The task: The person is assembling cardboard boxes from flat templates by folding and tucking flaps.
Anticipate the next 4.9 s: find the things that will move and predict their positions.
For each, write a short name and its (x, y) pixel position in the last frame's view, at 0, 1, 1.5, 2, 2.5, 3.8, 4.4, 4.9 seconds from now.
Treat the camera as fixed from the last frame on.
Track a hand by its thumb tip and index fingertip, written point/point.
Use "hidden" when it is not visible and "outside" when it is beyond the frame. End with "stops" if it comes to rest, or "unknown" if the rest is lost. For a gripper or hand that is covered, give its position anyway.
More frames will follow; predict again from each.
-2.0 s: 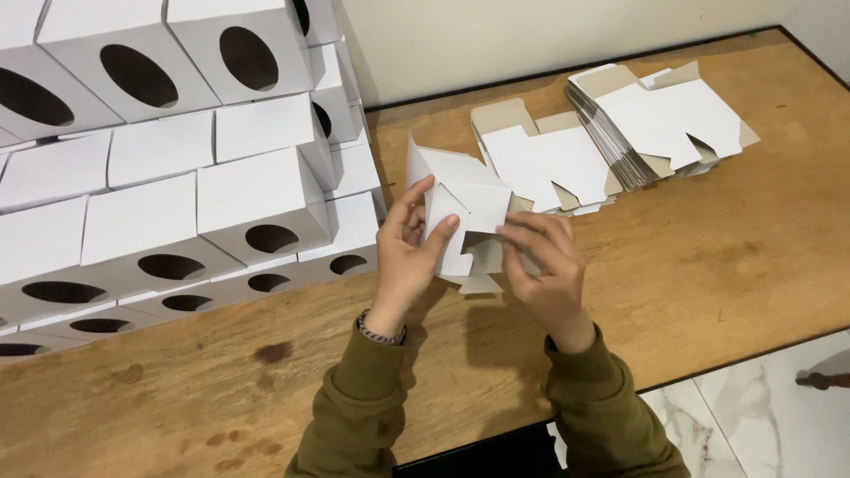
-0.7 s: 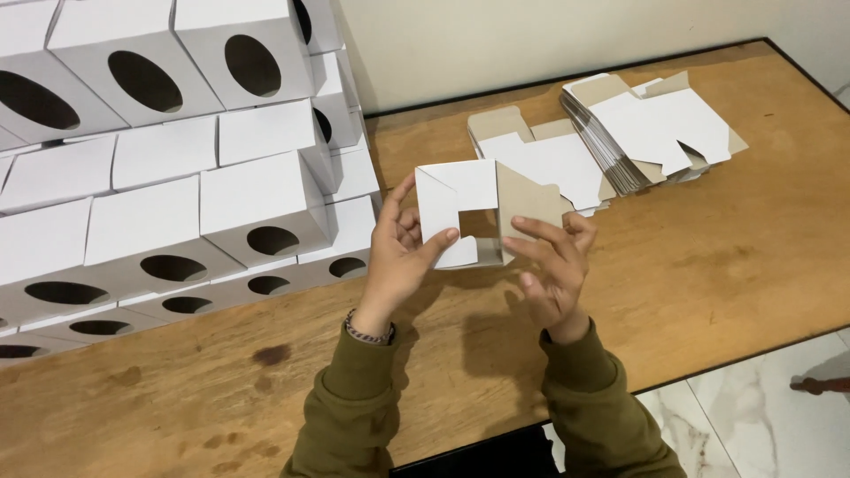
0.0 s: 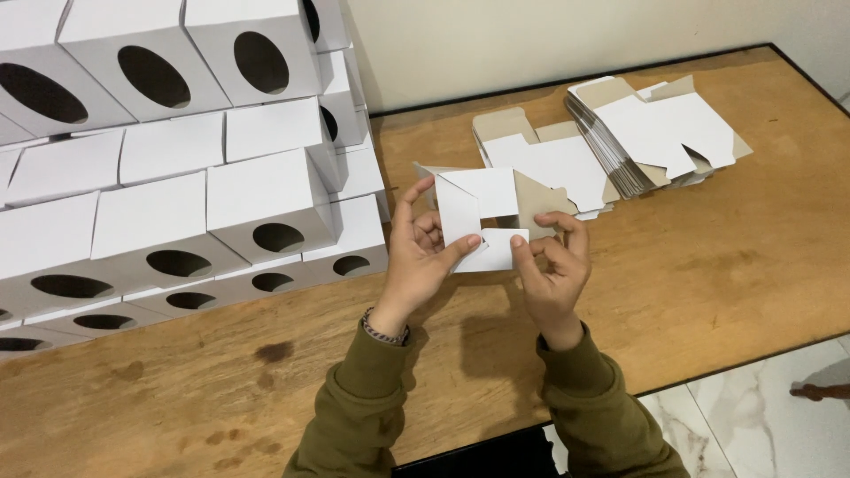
white cardboard box with oval window: (478, 219) (474, 215) (475, 219) (483, 220) (476, 220) (485, 209) (512, 180) (474, 188)
left hand: (478, 240)/(428, 178) (459, 235)/(421, 181) (472, 235)/(435, 186) (475, 240)/(445, 188) (472, 237)/(437, 186) (477, 228)/(443, 172) (454, 251)/(458, 215) (452, 250)/(402, 187)
right hand: (517, 236)/(523, 263) (537, 233)/(595, 202) (499, 256)/(495, 242) (494, 245)/(515, 212) (502, 239)/(520, 211) (504, 235)/(522, 213) (543, 231)/(540, 189) (486, 258)/(548, 217)

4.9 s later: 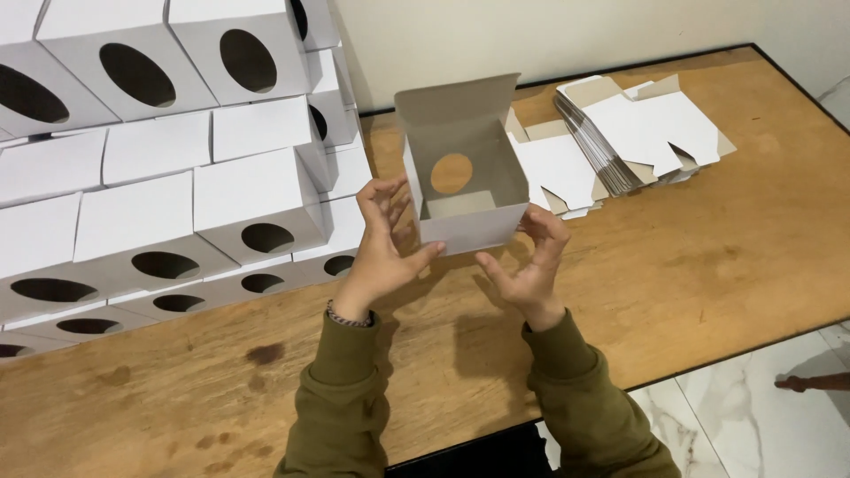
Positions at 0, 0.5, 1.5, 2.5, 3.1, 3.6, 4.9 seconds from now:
white cardboard box with oval window: (465, 186) (476, 229) (488, 245) (490, 249) (484, 253) (466, 244) (441, 245)
left hand: (444, 248)/(394, 185) (430, 279)/(425, 202) (446, 293)/(446, 220) (443, 239)/(445, 257) (454, 316)/(446, 214) (433, 286)/(426, 192) (420, 283)/(410, 196)
right hand: (478, 256)/(539, 214) (522, 225)/(519, 247) (549, 194)/(527, 198) (549, 208)/(553, 194) (545, 209)/(547, 194) (525, 253)/(510, 237) (461, 275)/(479, 274)

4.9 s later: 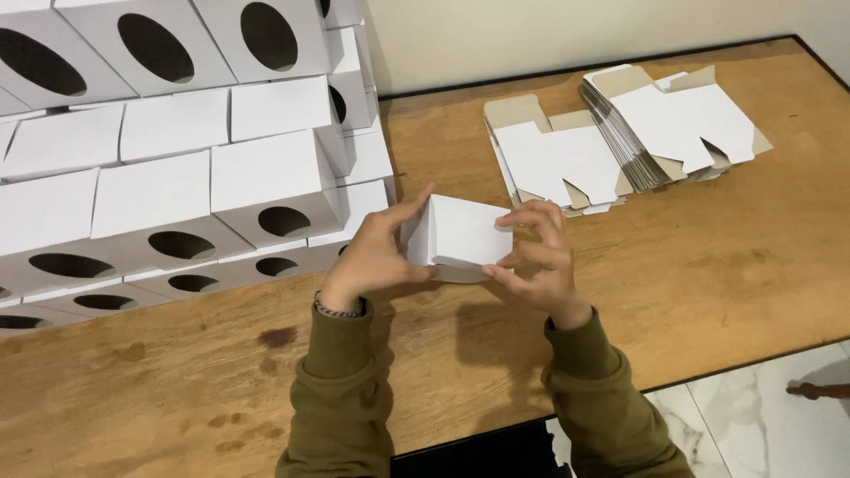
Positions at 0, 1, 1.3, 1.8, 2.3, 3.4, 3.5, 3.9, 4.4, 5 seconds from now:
white cardboard box with oval window: (462, 236) (489, 219) (504, 221) (515, 210) (491, 212) (420, 46) (416, 44) (422, 61) stops
white cardboard box template with oval window: (556, 158) (556, 158) (556, 158) (556, 158) (556, 158) (556, 158) (556, 158) (556, 158) (522, 135) (568, 153)
left hand: (440, 274)/(432, 184) (463, 269)/(461, 204) (473, 261)/(465, 216) (461, 204)/(448, 164) (437, 189)/(431, 183) (403, 118)/(394, 130) (404, 119)/(395, 127) (429, 135)/(399, 126) (515, 162)/(478, 145) (554, 199)/(529, 137)
right hand: (482, 268)/(500, 268) (464, 263)/(465, 245) (479, 253)/(491, 241) (504, 231)/(551, 180) (537, 206)/(551, 174) (441, 107)/(439, 96) (436, 106)/(434, 97) (461, 112)/(463, 90) (522, 173)/(550, 146) (584, 200)/(595, 164)

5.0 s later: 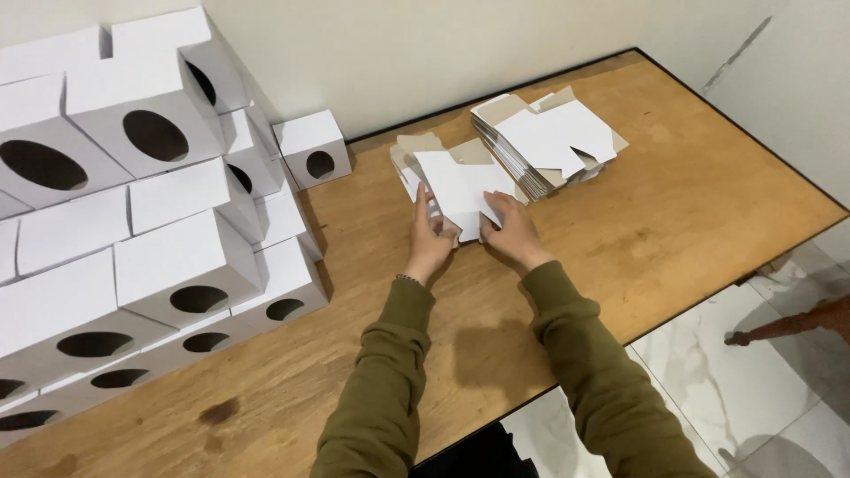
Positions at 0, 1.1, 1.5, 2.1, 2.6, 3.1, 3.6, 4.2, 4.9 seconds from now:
white cardboard box template with oval window: (464, 190) (437, 205) (409, 217) (417, 232) (408, 244) (415, 239) (383, 243) (407, 240) (373, 242)
left hand: (453, 234)/(420, 186) (381, 261)/(359, 222) (342, 264)/(327, 239) (371, 338)/(366, 237) (354, 267)/(366, 287) (348, 263)/(360, 220) (339, 249)/(335, 241) (356, 245)/(329, 223) (352, 264)/(355, 251)
right hand: (484, 229)/(487, 196) (407, 278)/(393, 276) (474, 212)/(482, 189) (428, 258)/(452, 202) (399, 263)/(447, 212) (431, 260)/(414, 216) (429, 273)/(420, 202) (429, 239)/(424, 235) (409, 252)/(434, 213)

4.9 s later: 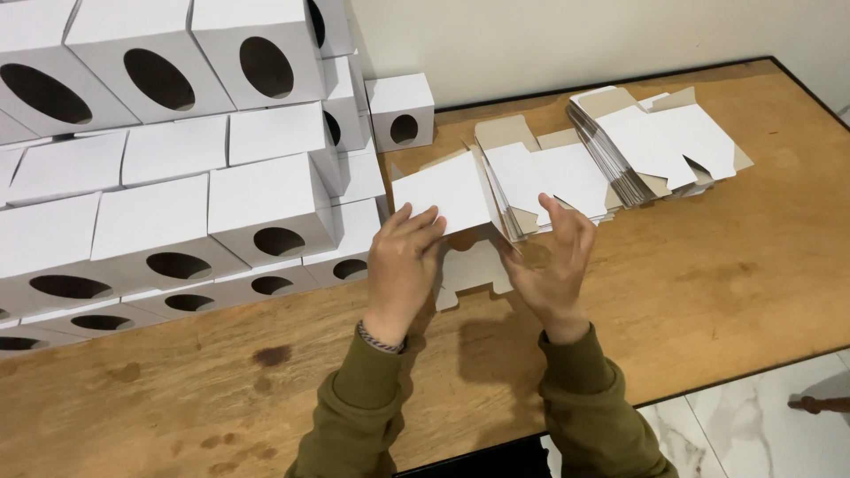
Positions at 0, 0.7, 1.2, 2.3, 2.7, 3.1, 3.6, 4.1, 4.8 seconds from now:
white cardboard box template with oval window: (454, 216) (473, 219) (478, 221) (482, 205) (485, 211) (486, 212) (506, 206) (481, 214) (483, 231)
left hand: (439, 236)/(445, 223) (477, 252)/(487, 247) (458, 250)/(466, 241) (460, 250)/(469, 206) (451, 264)/(485, 247) (460, 273)/(490, 268) (493, 264)/(466, 283) (472, 248)/(470, 255) (433, 237)/(426, 239)
right hand: (499, 235)/(545, 198) (515, 241)/(510, 231) (512, 241)/(506, 237) (523, 235)/(520, 220) (533, 237)/(516, 231) (514, 241)/(518, 230) (519, 234)/(520, 229) (514, 238)/(513, 227) (529, 230)/(528, 224)

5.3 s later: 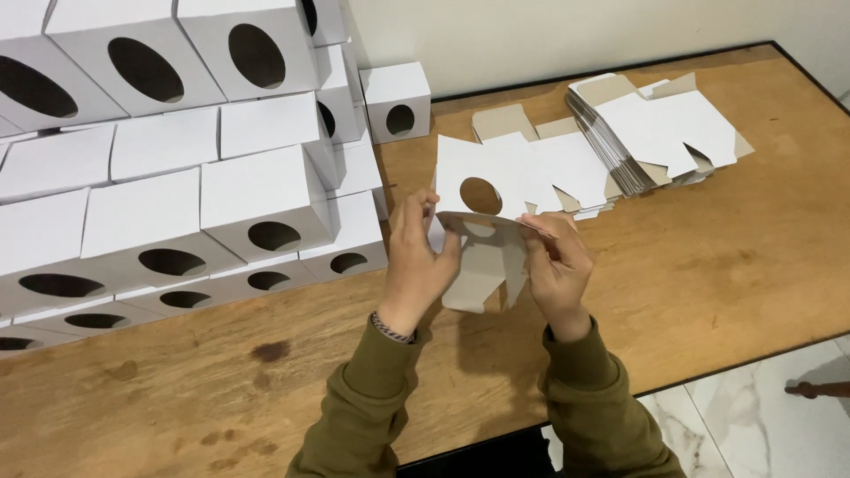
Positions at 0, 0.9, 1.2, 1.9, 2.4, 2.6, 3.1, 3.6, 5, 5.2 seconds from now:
white cardboard box template with oval window: (481, 216) (474, 211) (472, 201) (477, 187) (461, 184) (463, 207) (479, 201) (479, 196) (468, 206) (479, 201)
left hand: (450, 231)/(438, 197) (422, 240)/(454, 208) (430, 247)/(467, 221) (446, 226)/(460, 217) (425, 219)/(431, 198) (435, 219)/(438, 210) (450, 229)/(454, 224) (461, 221)/(434, 185) (470, 286)/(487, 215) (473, 287)/(481, 215)
right hand: (525, 228)/(522, 220) (546, 250)/(512, 231) (507, 234)/(529, 197) (508, 233)/(503, 228) (504, 228)/(528, 198) (550, 222)/(545, 206) (524, 232)/(581, 190) (532, 242)/(517, 220) (516, 233)/(520, 223) (531, 225)/(526, 220)

